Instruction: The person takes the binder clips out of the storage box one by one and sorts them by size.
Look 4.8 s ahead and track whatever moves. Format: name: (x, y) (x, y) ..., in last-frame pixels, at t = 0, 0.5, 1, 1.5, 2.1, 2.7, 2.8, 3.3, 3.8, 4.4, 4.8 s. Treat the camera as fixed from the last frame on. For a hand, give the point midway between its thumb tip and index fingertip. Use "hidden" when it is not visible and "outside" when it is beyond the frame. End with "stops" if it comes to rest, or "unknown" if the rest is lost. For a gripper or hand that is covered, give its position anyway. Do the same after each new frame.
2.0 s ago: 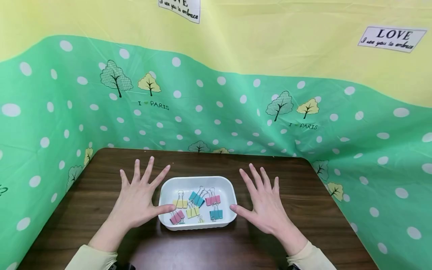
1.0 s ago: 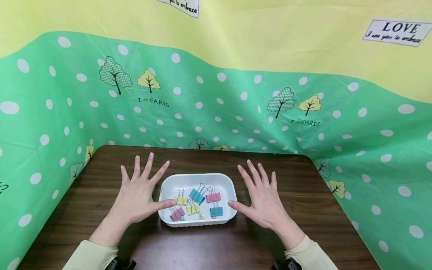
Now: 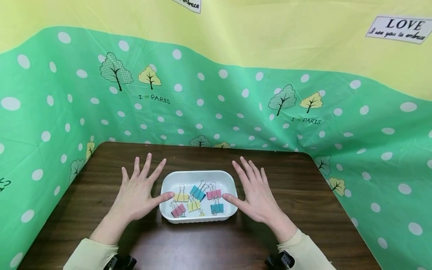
large yellow binder clip: (182, 197) (182, 197) (182, 197) (182, 197) (180, 198) (187, 185) (193, 181) (230, 174) (245, 180) (248, 189) (247, 190)
left hand: (175, 177) (172, 176) (169, 178) (167, 181) stops
right hand: (235, 179) (219, 173) (198, 172) (188, 178) (184, 187) (193, 174) (199, 171) (236, 164) (252, 172) (253, 181) (251, 172)

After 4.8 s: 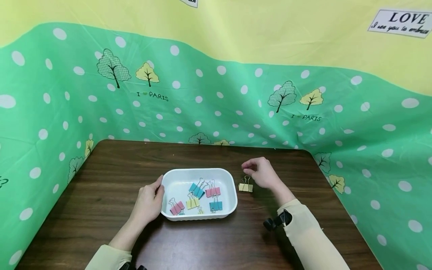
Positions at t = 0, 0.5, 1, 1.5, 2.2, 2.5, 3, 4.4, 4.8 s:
large blue binder clip: (197, 191) (197, 191) (197, 191) (196, 191) (198, 189) (200, 185) (208, 179) (260, 184) (262, 187)
right hand: (250, 169) (224, 170) (207, 177) (204, 179) (206, 177) (208, 173) (217, 168) (268, 173) (271, 176)

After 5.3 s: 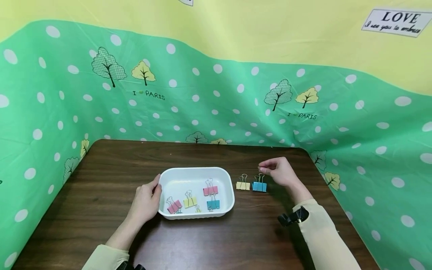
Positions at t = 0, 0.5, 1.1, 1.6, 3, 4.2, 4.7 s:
large pink binder clip: (211, 191) (211, 191) (211, 191) (211, 191) (251, 173) (279, 188) (280, 188)
right hand: (267, 169) (243, 164) (215, 174) (211, 180) (257, 160) (285, 177) (283, 170)

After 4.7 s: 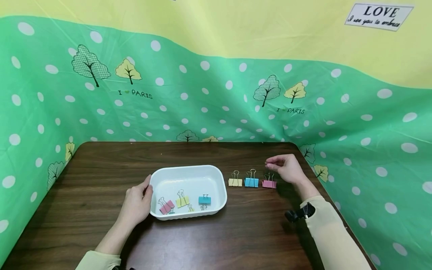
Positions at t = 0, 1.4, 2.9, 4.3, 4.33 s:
large yellow binder clip: (182, 201) (182, 201) (226, 183) (235, 199) (235, 199)
right hand: (274, 165) (192, 187) (231, 172) (240, 185) (239, 184)

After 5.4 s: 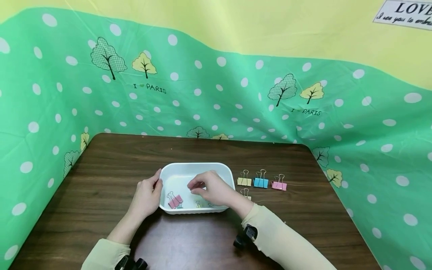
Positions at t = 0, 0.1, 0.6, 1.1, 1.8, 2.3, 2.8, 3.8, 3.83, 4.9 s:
large pink binder clip: (175, 202) (175, 202) (175, 203) (178, 198) (213, 183) (246, 185) (259, 191) (261, 200) (261, 200) hidden
right hand: (196, 191) (191, 192) (174, 196) (178, 189) (217, 174) (252, 176) (266, 183) (267, 191) (267, 190) (219, 193)

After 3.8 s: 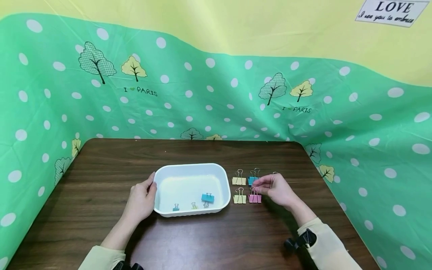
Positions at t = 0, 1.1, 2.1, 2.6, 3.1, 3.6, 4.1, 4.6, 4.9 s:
large blue binder clip: (208, 198) (208, 198) (205, 193) (217, 187) (247, 184) (269, 191) (275, 200) stops
right hand: (261, 188) (213, 194) (210, 190) (223, 180) (254, 176) (276, 183) (282, 193) (280, 193) (277, 182)

